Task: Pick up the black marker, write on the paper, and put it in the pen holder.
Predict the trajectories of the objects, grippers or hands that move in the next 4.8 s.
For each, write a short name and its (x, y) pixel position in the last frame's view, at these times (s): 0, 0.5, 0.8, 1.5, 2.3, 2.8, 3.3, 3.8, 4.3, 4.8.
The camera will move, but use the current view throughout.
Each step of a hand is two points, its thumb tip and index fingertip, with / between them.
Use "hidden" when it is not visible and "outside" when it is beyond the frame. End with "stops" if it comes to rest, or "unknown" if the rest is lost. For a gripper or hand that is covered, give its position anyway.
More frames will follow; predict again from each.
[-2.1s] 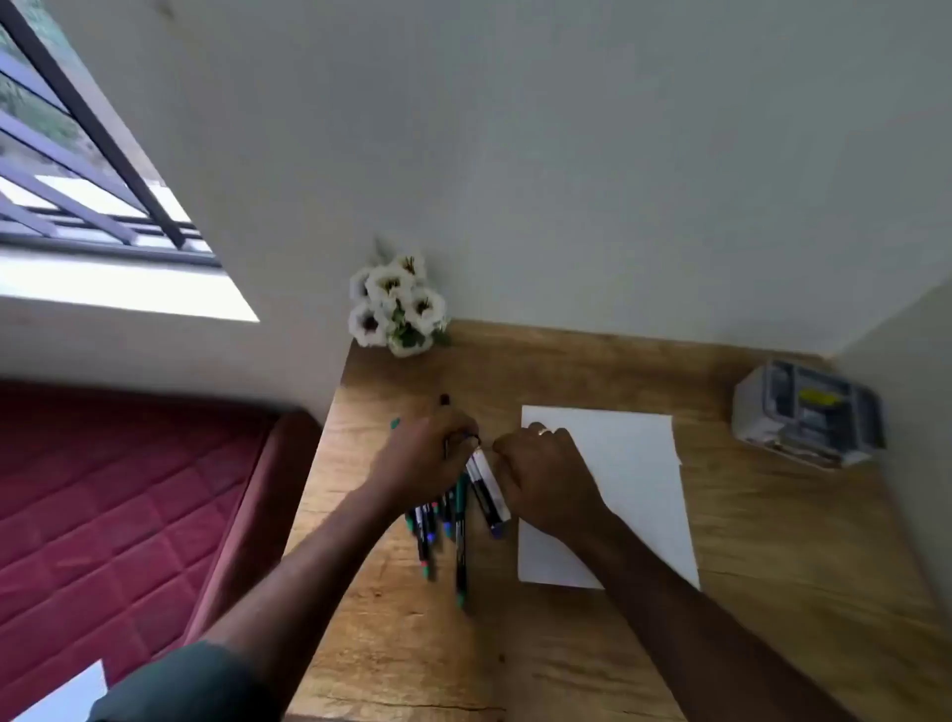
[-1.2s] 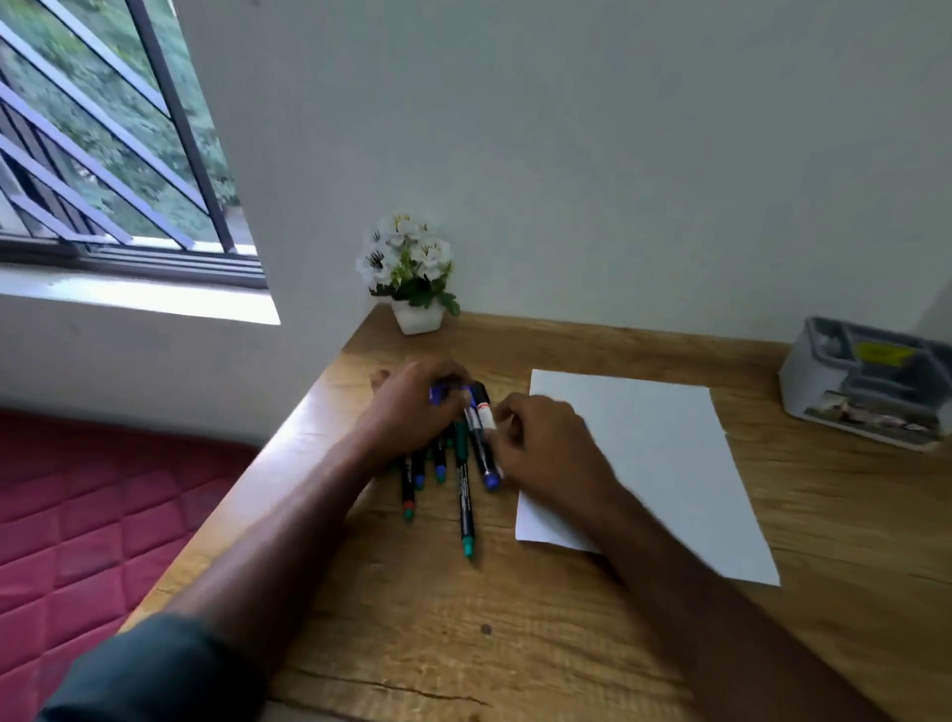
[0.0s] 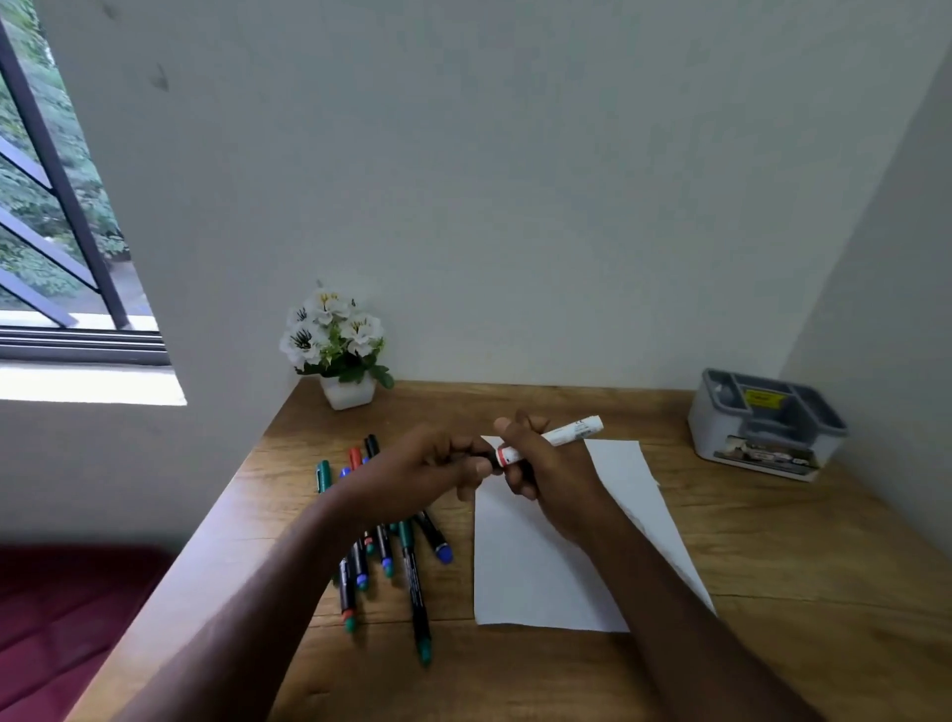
white-barrelled black marker: (550, 438) (646, 407) (550, 461) (609, 509) (525, 478) (517, 478) (513, 481) (518, 477) (519, 478) (541, 465)
white sheet of paper: (574, 531) (574, 531) (574, 531) (592, 582) (593, 574) stops
left hand: (489, 462)/(502, 484) (440, 458)/(452, 471) (446, 459)/(467, 456) (483, 514)/(485, 480) (465, 478)/(450, 452) stops
right hand: (497, 421)/(513, 458) (594, 384)/(623, 411) (516, 445)/(523, 470) (570, 485)/(573, 474) (483, 482)/(498, 495) (471, 482)/(493, 497) (474, 484)/(493, 496) (480, 479)/(495, 492) (481, 479)/(499, 494) (501, 461)/(511, 465)

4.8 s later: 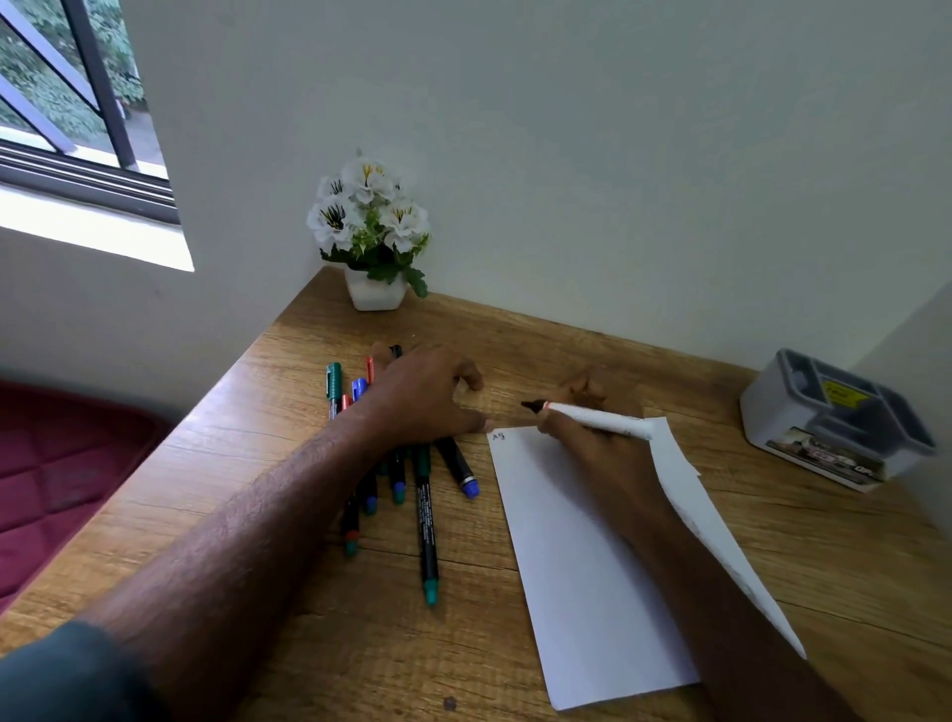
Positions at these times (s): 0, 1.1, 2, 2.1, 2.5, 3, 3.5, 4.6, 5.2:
white-barrelled black marker: (591, 418) (578, 434) (587, 432) (583, 434) (598, 422) (597, 431) (592, 431) (659, 408) (635, 406)
black marker cap: hidden hidden hidden hidden hidden hidden hidden (524, 376) (543, 389)
left hand: (494, 415)/(481, 379) (496, 416)/(478, 383) (495, 418)/(476, 385) (496, 418)/(478, 385) (495, 418)/(478, 384) (493, 418)/(476, 384) (496, 418)/(476, 386) (501, 383)/(517, 371) (510, 387)/(529, 378)
right hand: (544, 405)/(553, 411) (539, 422)/(553, 442) (547, 422)/(563, 445) (547, 422)/(563, 444) (557, 406)/(562, 417) (553, 421)/(566, 440) (553, 419)/(569, 438) (598, 393)/(593, 409) (576, 398)/(569, 400)

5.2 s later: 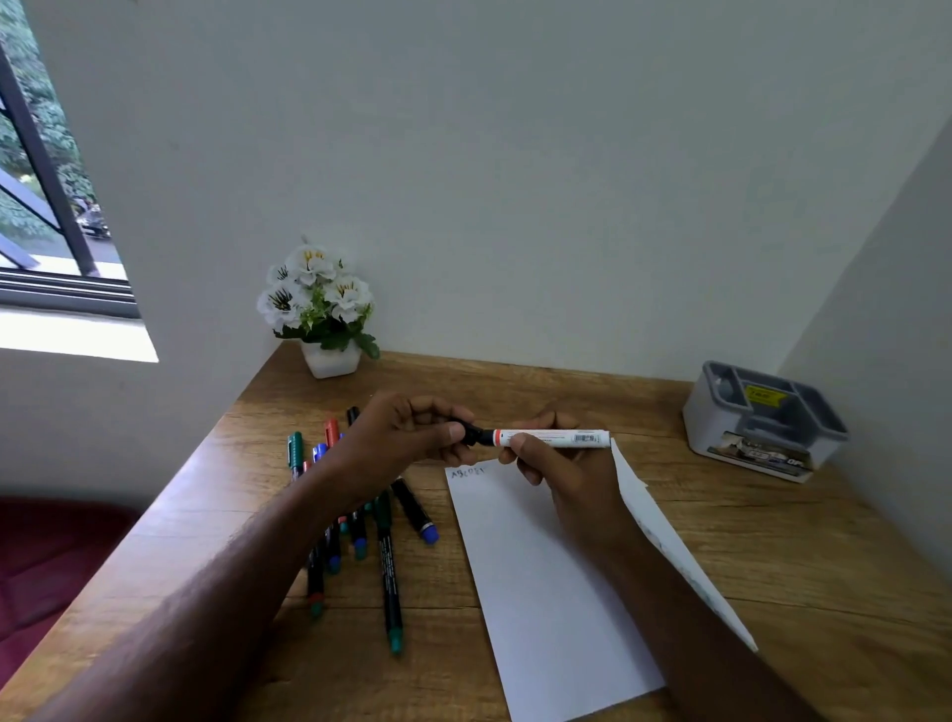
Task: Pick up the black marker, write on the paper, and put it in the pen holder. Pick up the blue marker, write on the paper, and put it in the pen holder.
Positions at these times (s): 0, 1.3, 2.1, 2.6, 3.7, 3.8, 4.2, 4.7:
white-barrelled black marker: (544, 438) (606, 370) (746, 384) hidden (735, 396) stops
black marker cap: (466, 433) (558, 405) (768, 364) hidden (744, 386) stops
blue marker: (409, 505) (409, 505) hidden hidden (445, 416) (467, 418) (581, 413) (570, 484)
blue marker cap: hidden (375, 446) (375, 446) (375, 446) (380, 419) (406, 428) (468, 451) (446, 433)
left hand: (457, 433)/(473, 422) (513, 425)/(511, 440) (676, 405)/(668, 408) (625, 407)/(618, 412) (406, 437)/(402, 450) (434, 449)/(433, 462) (491, 477)/(487, 510) (467, 443)/(454, 455)
right hand: (513, 435)/(510, 438) (575, 390)/(561, 376) (763, 396)/(755, 373) (745, 386)/(742, 352) (471, 409)/(465, 424) (474, 409)/(468, 430) (546, 390)/(558, 437) (524, 471)/(519, 483)

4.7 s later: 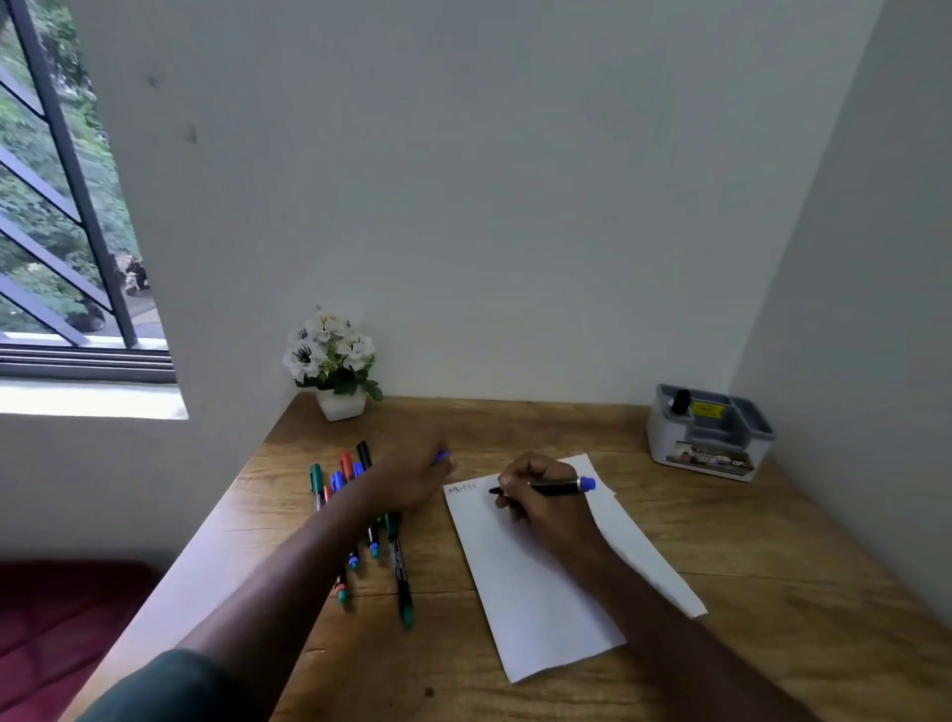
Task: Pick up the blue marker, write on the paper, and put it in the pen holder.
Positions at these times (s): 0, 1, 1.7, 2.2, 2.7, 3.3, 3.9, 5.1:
blue marker: (544, 487) (523, 461) (522, 461) (525, 460) (531, 458) (532, 457) (546, 451) (540, 455)
left hand: (459, 460)/(449, 470) (466, 488)/(439, 472) stops
right hand: (506, 477)/(502, 487) (493, 473)/(500, 482) (497, 471)/(505, 481) (497, 471)/(506, 481) (501, 467)/(513, 476) (503, 467)/(517, 476) (520, 460)/(531, 470) (513, 465)/(528, 474)

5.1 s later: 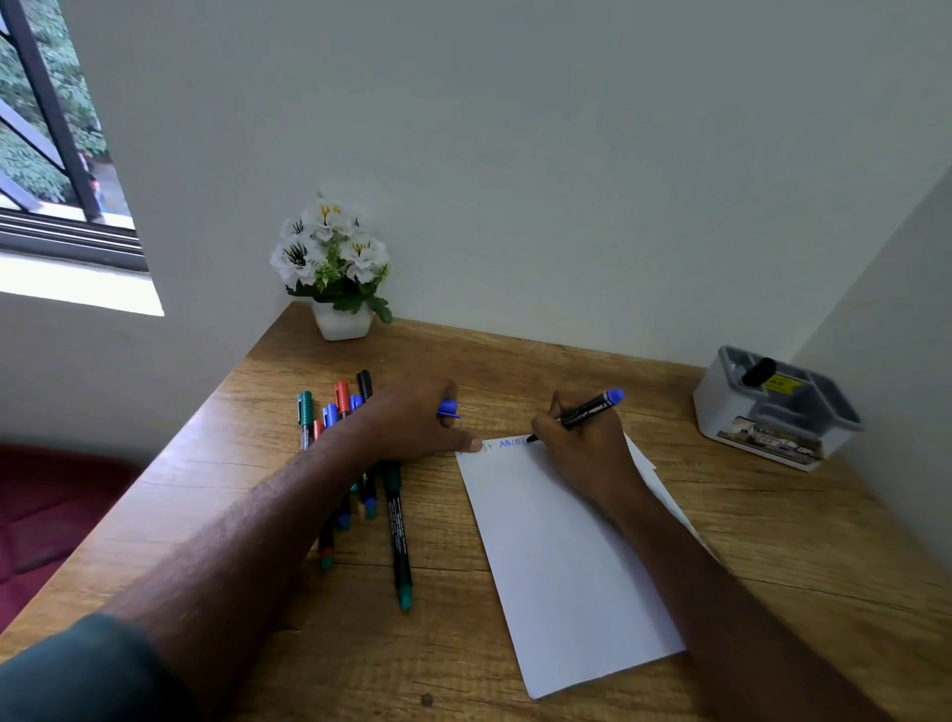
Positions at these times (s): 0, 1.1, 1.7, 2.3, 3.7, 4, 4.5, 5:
blue marker: (577, 415) (590, 405) (567, 409) (571, 409) (823, 343) (817, 365) (769, 382) (771, 382)
blue marker cap: (446, 408) (481, 381) (498, 410) (504, 409) (871, 372) (852, 354) (776, 374) (776, 377)
left hand: (483, 442)/(453, 418) (478, 396)/(486, 381) (498, 414)/(513, 406) (503, 413)/(513, 411) (696, 391)/(673, 401) (723, 395)/(705, 398) (691, 381)/(680, 387) (556, 384)/(558, 392)
right hand: (543, 422)/(562, 437) (562, 400)/(556, 405) (543, 405)/(549, 406) (539, 403)/(554, 411) (840, 364)/(846, 346) (822, 367)/(831, 349) (794, 386)/(760, 365) (624, 380)/(599, 373)

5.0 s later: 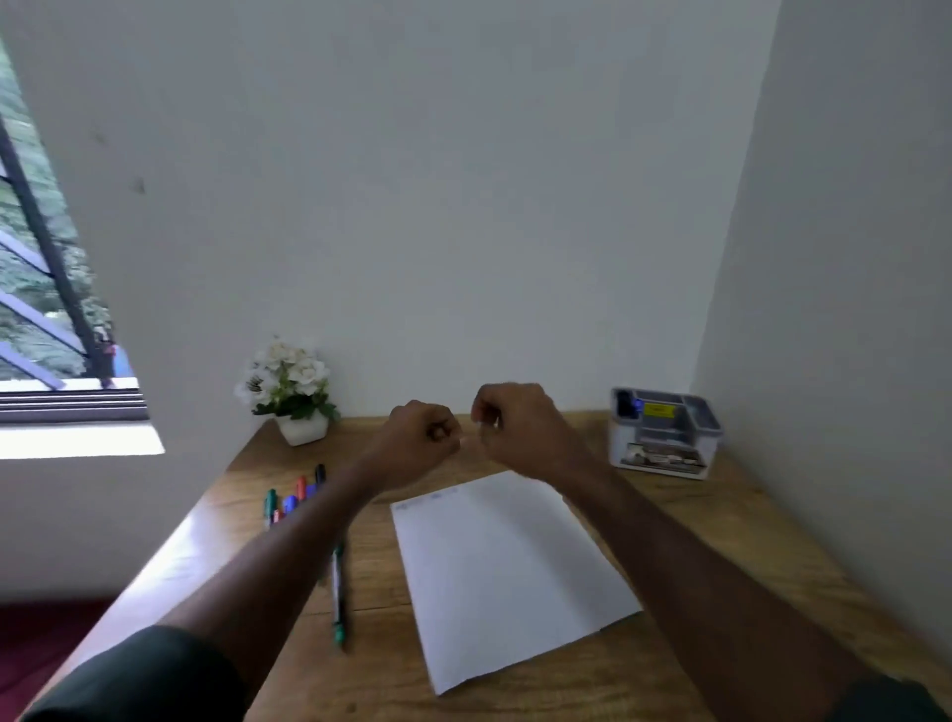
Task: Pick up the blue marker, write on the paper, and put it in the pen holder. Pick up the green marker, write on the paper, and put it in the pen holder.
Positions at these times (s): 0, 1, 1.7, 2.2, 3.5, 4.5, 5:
green marker: (338, 588) (358, 485) (412, 471) (451, 457) (500, 466) stops
green marker cap: hidden hidden (359, 483) (379, 478) hidden hidden hidden
left hand: (452, 443)/(453, 449) (376, 493)/(383, 489) (377, 484)/(399, 478) (380, 483)/(408, 453) (428, 506)/(439, 480) stops
right hand: (494, 429)/(475, 428) (377, 488)/(387, 492) (389, 461)/(403, 480) (441, 434)/(456, 454) (470, 479)/(485, 489) stops

